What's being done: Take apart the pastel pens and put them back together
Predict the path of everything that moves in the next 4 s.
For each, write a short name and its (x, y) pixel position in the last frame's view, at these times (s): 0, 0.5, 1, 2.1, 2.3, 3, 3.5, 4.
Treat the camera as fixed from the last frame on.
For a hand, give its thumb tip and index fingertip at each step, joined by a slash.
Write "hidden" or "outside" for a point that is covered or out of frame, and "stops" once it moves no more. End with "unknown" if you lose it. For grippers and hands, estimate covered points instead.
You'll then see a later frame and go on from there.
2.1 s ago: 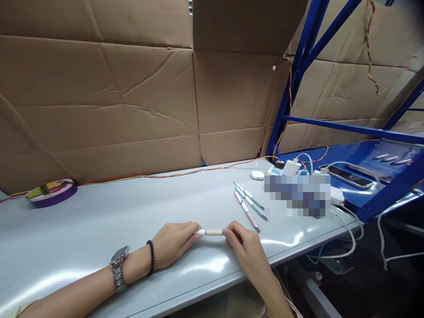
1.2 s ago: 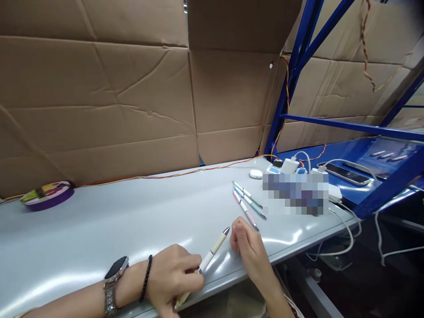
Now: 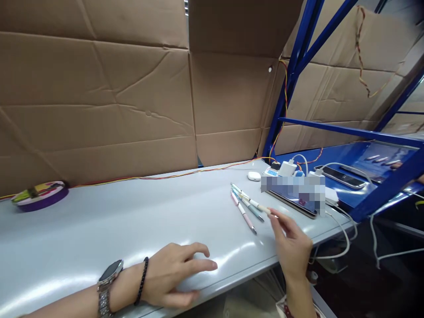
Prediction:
cream pen: (252, 202) (244, 206) (240, 205) (225, 210) (226, 208) (207, 191) stops
pink pen: (243, 212) (243, 212) (243, 212) (225, 216) (226, 213) (205, 238) (189, 245) (192, 242)
light blue pen: (248, 206) (248, 206) (248, 206) (226, 207) (224, 207) (217, 206) stops
pale green pen: (246, 195) (246, 195) (246, 195) (226, 204) (223, 202) (213, 196) stops
silver cone pen tip: hidden hidden hidden hidden hidden (230, 237) (216, 246) (214, 240)
left hand: (195, 291)/(216, 268) (196, 282)/(211, 276) (210, 234)/(215, 236) (222, 219)/(224, 210) (219, 214)/(221, 208) (215, 238)/(218, 242) (205, 241)/(201, 251) (204, 243)/(200, 245)
right hand: (272, 217)/(271, 211) (257, 218)/(254, 215) (256, 215)/(252, 211) (233, 219)/(226, 205) (245, 213)/(240, 211) (231, 239)/(227, 240) (217, 241)/(219, 254) (214, 236)/(220, 254)

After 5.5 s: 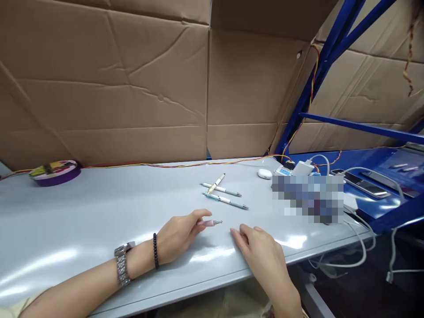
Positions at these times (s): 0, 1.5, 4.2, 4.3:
pink pen: (193, 225) (183, 211) stops
light blue pen: (225, 201) (191, 233) stops
silver cone pen tip: (246, 208) hidden (219, 234) (219, 234)
left hand: (202, 224)/(210, 217) (211, 236)/(209, 236) (210, 237)/(215, 234) (209, 237)/(214, 232)
right hand: (235, 231)/(245, 249) (218, 237)/(216, 250) unknown

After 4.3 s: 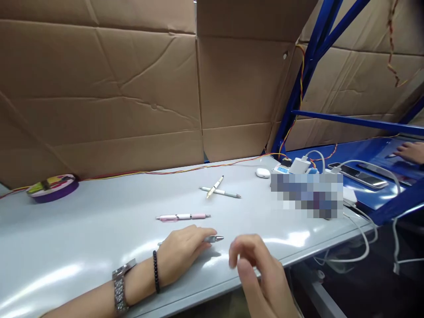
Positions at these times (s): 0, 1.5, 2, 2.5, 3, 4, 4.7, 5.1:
light blue pen: (192, 240) (186, 242) (186, 242) (187, 236) (186, 238) (185, 224) stops
pale green pen: (221, 192) (221, 192) (221, 192) (221, 192) (221, 192) (221, 194) (237, 211) (189, 245)
silver cone pen tip: (220, 238) (217, 240) (238, 233) (239, 221) (243, 225) stops
silver cone pen tip: (238, 196) (238, 196) (238, 196) (238, 196) (238, 196) (240, 197) (267, 211) hidden
left hand: (210, 242)/(215, 236) (200, 243)/(209, 241) (194, 243)/(212, 242) (197, 236)/(207, 229) (199, 238)/(209, 229) (192, 222)/(204, 216) (192, 238)/(183, 260) (206, 252)/(208, 237)
right hand: (237, 262)/(229, 250) (217, 241)/(214, 241) (240, 232)/(240, 233) (245, 226)/(237, 222) (223, 239)/(216, 236) (241, 199)/(238, 196) (271, 209)/(266, 224) (212, 239)/(218, 261)

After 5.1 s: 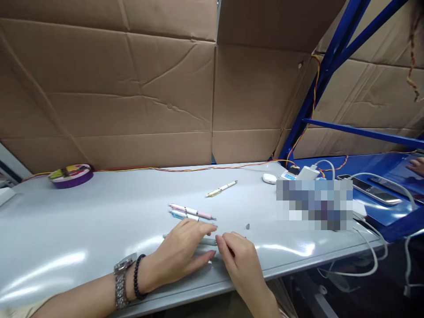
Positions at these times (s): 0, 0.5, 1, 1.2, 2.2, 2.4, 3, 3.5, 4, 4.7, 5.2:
cream pen: (221, 188) (221, 188) (221, 188) (221, 188) (221, 188) (221, 188) (221, 188) (221, 188) (221, 188) (220, 219) (199, 247)
pale green pen: (196, 239) (192, 240) (193, 241) (191, 240) (192, 240) (192, 239) (189, 239) (191, 236) (191, 221) stops
silver cone pen tip: hidden hidden hidden (218, 240) (221, 240) (220, 239) (228, 235) (247, 231) stops
left hand: (212, 247)/(214, 234) (213, 246)/(213, 243) (214, 245)/(214, 244) (213, 244)/(215, 241) (213, 244)/(214, 241) (212, 243)/(215, 238) (209, 240)/(215, 239) (209, 239)/(213, 235) (208, 225)/(209, 225) (208, 249)/(216, 243) (213, 247)/(208, 252)
right hand: (218, 236)/(223, 258) (218, 238)/(221, 257) (221, 237)/(221, 252) (224, 242)/(217, 245) (219, 242)/(218, 234) (223, 242)/(219, 243) (229, 236)/(229, 239) (250, 233)/(246, 231) (260, 201)/(255, 194) (242, 208)/(244, 220) (226, 248)/(226, 258)

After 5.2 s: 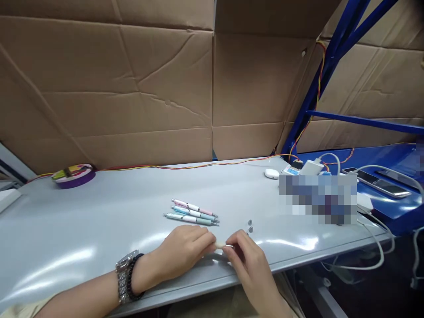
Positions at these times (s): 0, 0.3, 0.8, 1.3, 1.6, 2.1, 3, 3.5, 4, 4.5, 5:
cream pen: (201, 244) (202, 241) (199, 237) (200, 237) (198, 237) (198, 236) (197, 225) (195, 225) stops
silver cone pen tip: (229, 246) (227, 242) (224, 236) (224, 239) (224, 239) (224, 237) (248, 214) stops
left hand: (215, 244)/(210, 249) (215, 246)/(212, 244) (213, 238)/(211, 242) (216, 239)/(213, 241) (215, 239)/(212, 241) (211, 237)/(219, 234) (210, 225)/(208, 228) (208, 234)/(217, 231) (212, 251)/(217, 255) (213, 249)/(218, 248) (214, 248)/(218, 247)
right hand: (228, 245)/(229, 255) (228, 240)/(233, 262) (226, 236)/(223, 244) (229, 236)/(224, 246) (229, 238)/(225, 242) (228, 241)/(222, 241) (252, 212)/(246, 218) (260, 212)/(252, 208) (275, 217)/(271, 219) stops

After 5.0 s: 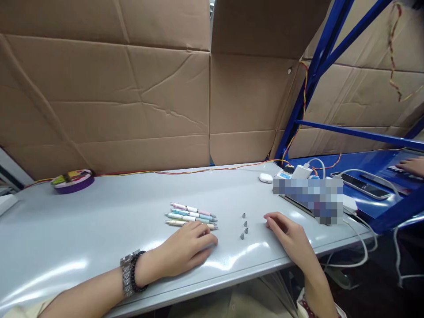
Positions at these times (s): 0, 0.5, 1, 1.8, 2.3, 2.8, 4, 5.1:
cream pen: (191, 225) (191, 225) (192, 224) (196, 230) (202, 232) (203, 232) (203, 240) (204, 239)
silver cone pen tip: (242, 236) (242, 236) (242, 236) (242, 236) (235, 231) (224, 232) (226, 241) (225, 243)
left hand: (211, 248)/(216, 248) (212, 250)/(216, 248) (208, 241)/(213, 234) (206, 232)/(200, 233) (208, 233)/(203, 237) (211, 234)/(205, 239) (211, 240)/(206, 247) (213, 246)/(212, 242)
right hand: (269, 219)/(265, 221) (269, 218)/(265, 221) (269, 219)/(265, 221) (265, 228)/(260, 226) (240, 233)/(235, 234) (229, 234)/(222, 231) (226, 241)/(226, 247) (225, 242)/(227, 253)

